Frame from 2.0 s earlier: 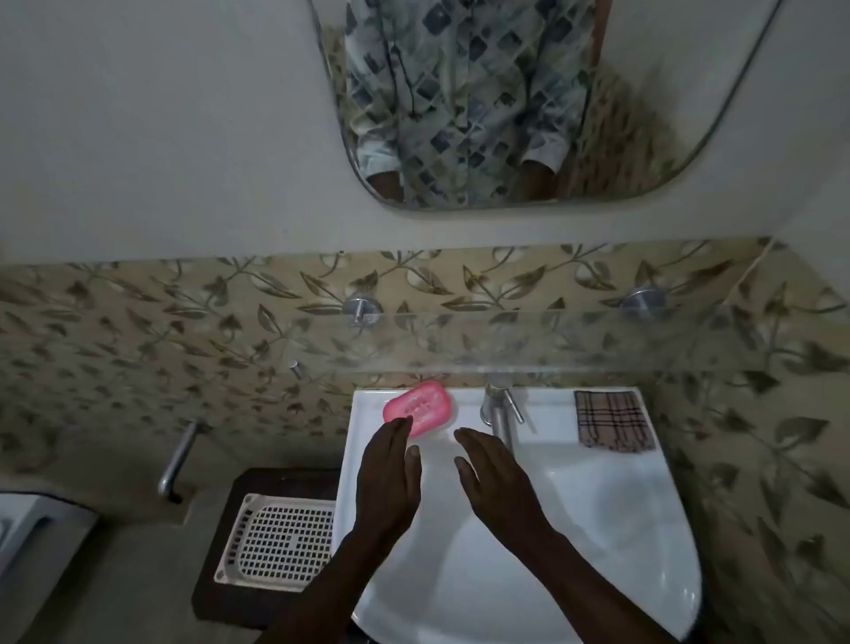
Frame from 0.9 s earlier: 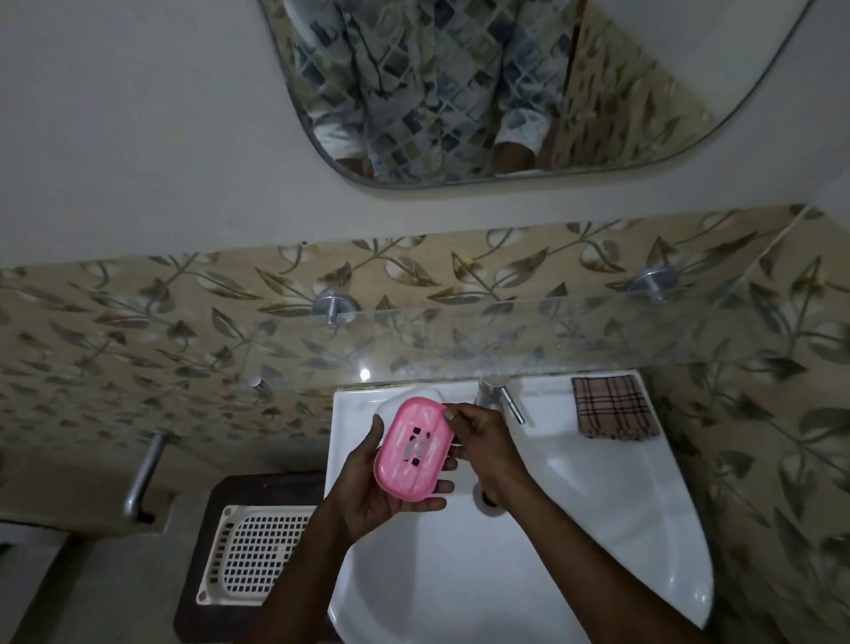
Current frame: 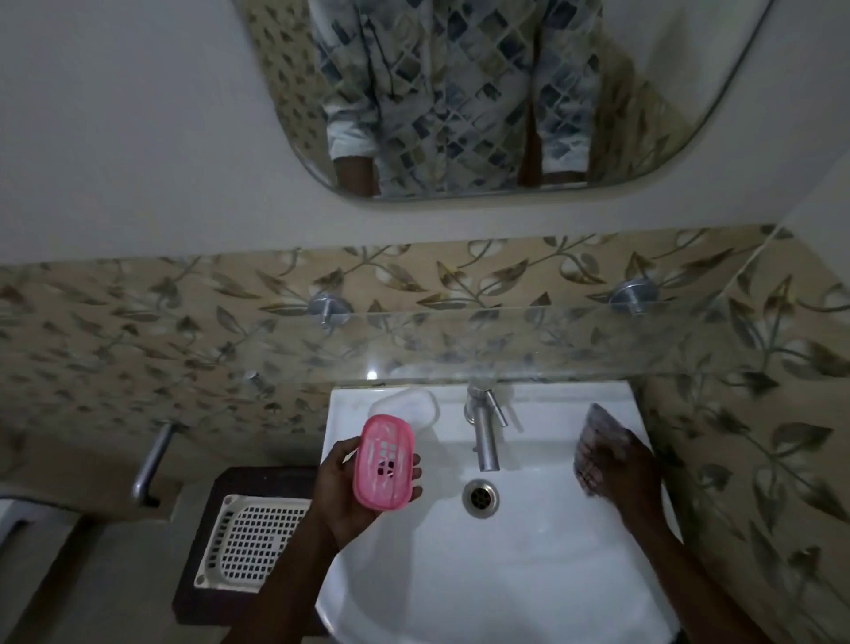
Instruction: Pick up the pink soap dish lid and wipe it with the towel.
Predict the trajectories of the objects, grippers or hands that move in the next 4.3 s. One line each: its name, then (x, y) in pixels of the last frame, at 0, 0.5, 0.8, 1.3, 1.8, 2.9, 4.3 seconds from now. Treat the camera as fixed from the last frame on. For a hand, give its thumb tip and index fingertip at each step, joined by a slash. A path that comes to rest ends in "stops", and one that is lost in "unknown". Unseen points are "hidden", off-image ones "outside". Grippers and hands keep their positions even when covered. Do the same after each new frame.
plaid towel: (599, 446) (437, 480) (410, 515) (416, 507) (393, 510) (404, 491) (403, 473)
left hand: (374, 444)/(414, 453) (375, 430)/(415, 452) (374, 432)/(417, 462) (379, 428)/(424, 460) (361, 411)/(411, 426) (379, 415)/(425, 437) (371, 427)/(419, 433)
right hand: (597, 447)/(596, 426) (436, 501)/(419, 482) (406, 513)/(401, 496) (416, 504)/(408, 494) (419, 521)/(387, 479) (411, 489)/(395, 470) (410, 449)/(404, 437)

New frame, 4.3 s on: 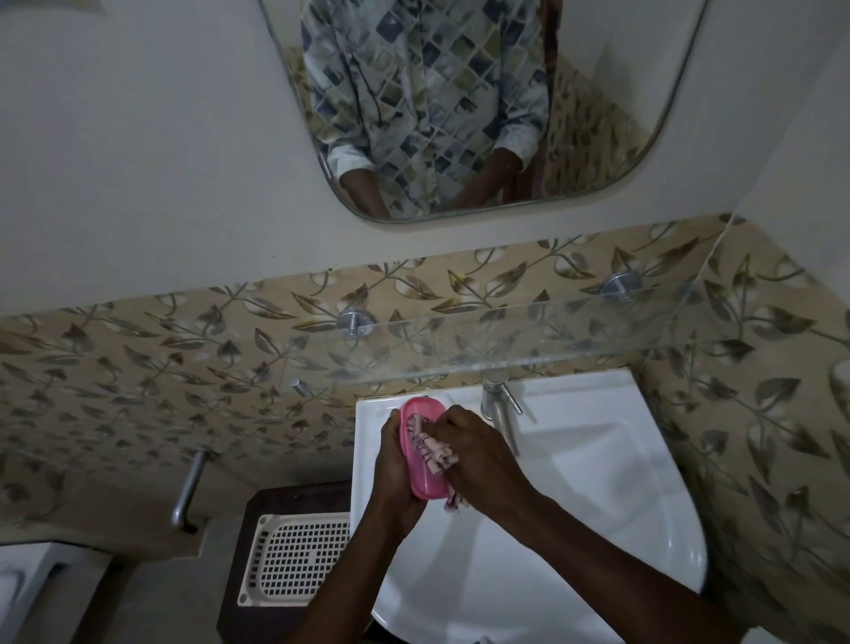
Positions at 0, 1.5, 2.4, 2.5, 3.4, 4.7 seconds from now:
pink slotted soap dish: (424, 449) (441, 469) (420, 444) (419, 443) (420, 431) (417, 437)
plaid towel: (437, 455) (447, 457) (468, 403) (457, 398) (472, 507) (449, 427)
left hand: (404, 420)/(446, 424) (429, 421)/(465, 435) (408, 402)/(456, 424) (415, 402)/(459, 422) (401, 401)/(427, 412) (412, 396)/(434, 394)
right hand: (442, 433)/(435, 425) (457, 456)/(448, 439) (475, 412)/(459, 395) (478, 416)/(455, 406) (439, 474)/(437, 460) (433, 397)/(426, 409)

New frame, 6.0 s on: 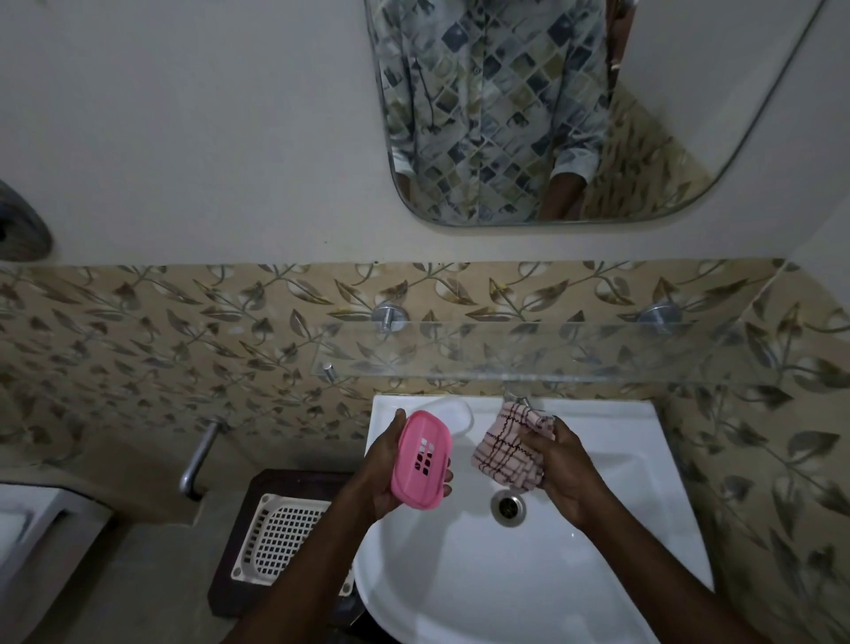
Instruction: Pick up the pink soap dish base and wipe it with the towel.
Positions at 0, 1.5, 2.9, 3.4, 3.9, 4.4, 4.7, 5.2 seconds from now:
pink slotted soap dish: (422, 459) (445, 448) (442, 430) (443, 441) (438, 429) (439, 434) (439, 423) (440, 438)
plaid towel: (513, 446) (444, 473) (457, 471) (478, 458) (458, 433) (471, 451) (462, 466) (462, 493)
left hand: (410, 412)/(450, 454) (444, 405)/(477, 426) (422, 398)/(453, 420) (437, 405)/(476, 431) (426, 389)/(461, 412) (429, 394)/(457, 416) (425, 393)/(454, 406) (421, 398)/(451, 419)
right hand: (519, 436)/(518, 420) (444, 449)/(435, 435) (472, 475)/(448, 443) (480, 454)/(469, 447) (449, 424)/(451, 436) (477, 456)/(467, 441) (457, 455)/(461, 461) (470, 474)/(457, 475)

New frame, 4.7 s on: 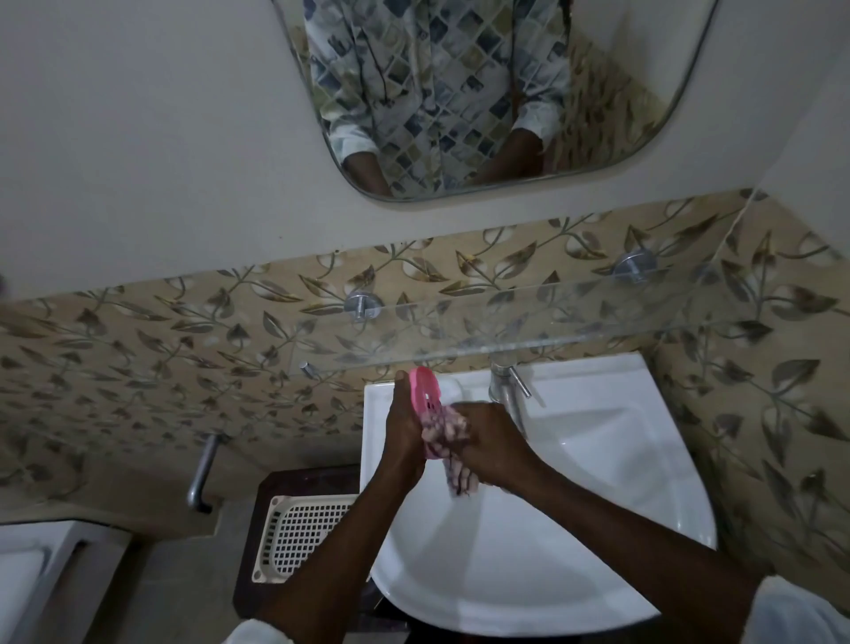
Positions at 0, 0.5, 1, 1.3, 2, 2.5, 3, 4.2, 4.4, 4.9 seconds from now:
pink slotted soap dish: (426, 405) (429, 420) (421, 422) (431, 414) (448, 430) (452, 429) (406, 415) (419, 422) (431, 415) (431, 413)
plaid towel: (452, 445) (455, 471) (458, 418) (455, 456) (451, 418) (458, 403) (496, 408) (494, 415) (442, 406) (429, 421)
left hand: (408, 377)/(440, 385) (405, 382)/(439, 399) (411, 377)/(447, 399) (413, 375)/(444, 393) (420, 392)/(465, 405) (430, 395)/(464, 404) (397, 389)/(433, 393) (385, 387)/(443, 398) (408, 386)/(453, 389) (409, 384)/(453, 391)
right hand: (445, 434)/(450, 439) (460, 451)/(448, 454) (459, 407)/(449, 397) (457, 450)/(445, 445) (463, 418)/(453, 403) (468, 410)/(461, 394) (488, 405)/(471, 397) (483, 407)/(471, 384) (453, 411)/(449, 376) (441, 427)/(424, 408)

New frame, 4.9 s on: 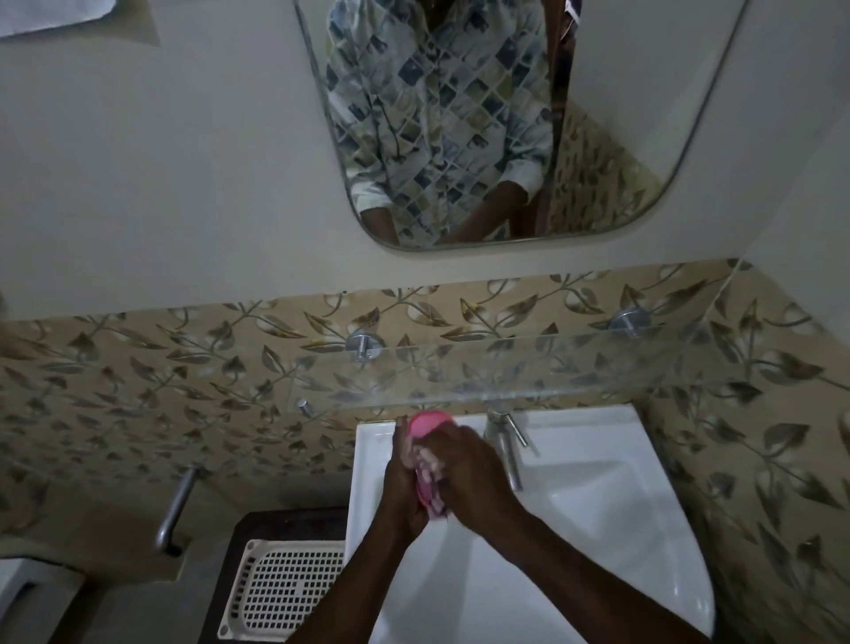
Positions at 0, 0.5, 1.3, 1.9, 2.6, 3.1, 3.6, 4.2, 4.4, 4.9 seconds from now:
pink slotted soap dish: (428, 458) (430, 465) (433, 449) (420, 455) (431, 455) (426, 447) (423, 439) (432, 469) (428, 467) (426, 453)
plaid towel: (428, 467) (463, 507) (470, 514) (484, 491) (460, 489) (439, 500) (452, 478) (468, 491) (472, 480) (446, 488)
left hand: (407, 426)/(451, 435) (400, 427)/(444, 440) (392, 428)/(434, 425) (397, 433)/(434, 438) (411, 425)/(451, 435) (407, 425)/(446, 440) (416, 432)/(456, 444) (413, 432)/(462, 448) (413, 438)/(454, 445) (410, 435)/(444, 436)
right hand: (440, 474)/(422, 454) (475, 506)/(446, 488) (457, 473)/(455, 481) (479, 490)/(473, 459) (467, 497)/(447, 488) (451, 510)/(432, 491) (427, 478)/(435, 459) (467, 499)/(446, 487) (475, 494)/(452, 480) (457, 482)/(437, 477)

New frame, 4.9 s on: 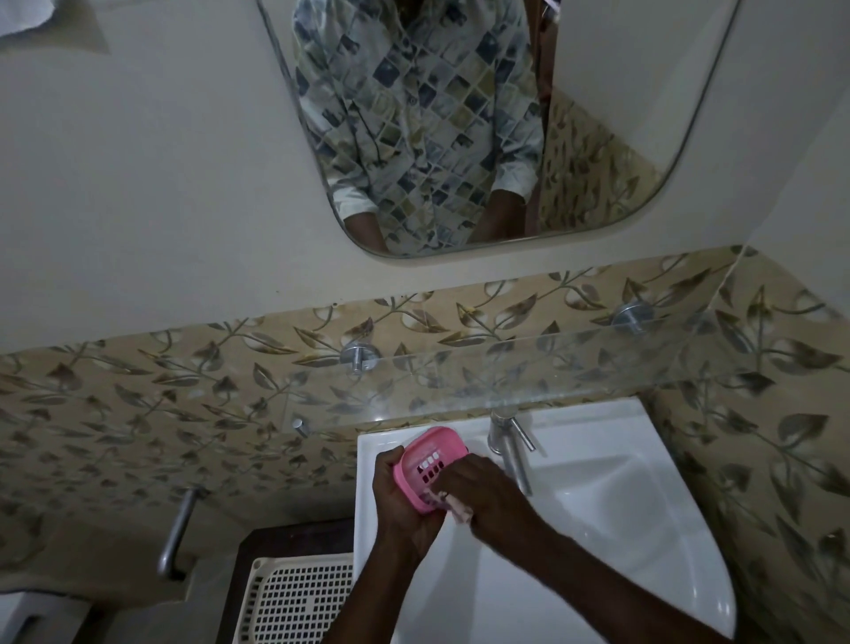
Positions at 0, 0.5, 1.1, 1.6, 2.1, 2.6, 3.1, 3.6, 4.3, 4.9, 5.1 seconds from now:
pink slotted soap dish: (430, 467) (434, 468) (432, 459) (435, 466) (436, 467) (415, 467) (396, 467) (423, 480) (420, 497) (401, 498) (415, 497)
plaid towel: (453, 503) (468, 487) (459, 494) (455, 504) (462, 521) (442, 504) (421, 498) (462, 477) (476, 471) (519, 474) (503, 455)
left hand: (412, 450)/(448, 448) (411, 445)/(447, 444) (419, 450)/(447, 440) (419, 428)/(446, 446) (412, 433)/(452, 447) (391, 441)/(435, 447) (384, 455)/(425, 456) (396, 441)/(463, 461) (394, 478)/(444, 466) (376, 485)/(425, 471) (388, 482)/(438, 471)
right hand: (464, 495)/(443, 492) (473, 502)/(452, 483) (432, 503)/(438, 473) (449, 512)/(436, 489) (465, 510)/(452, 506) (459, 510)/(433, 492) (416, 513)/(413, 479) (469, 487)/(452, 479) (467, 467)/(458, 443) (528, 474)/(517, 431) (502, 448)/(504, 424)

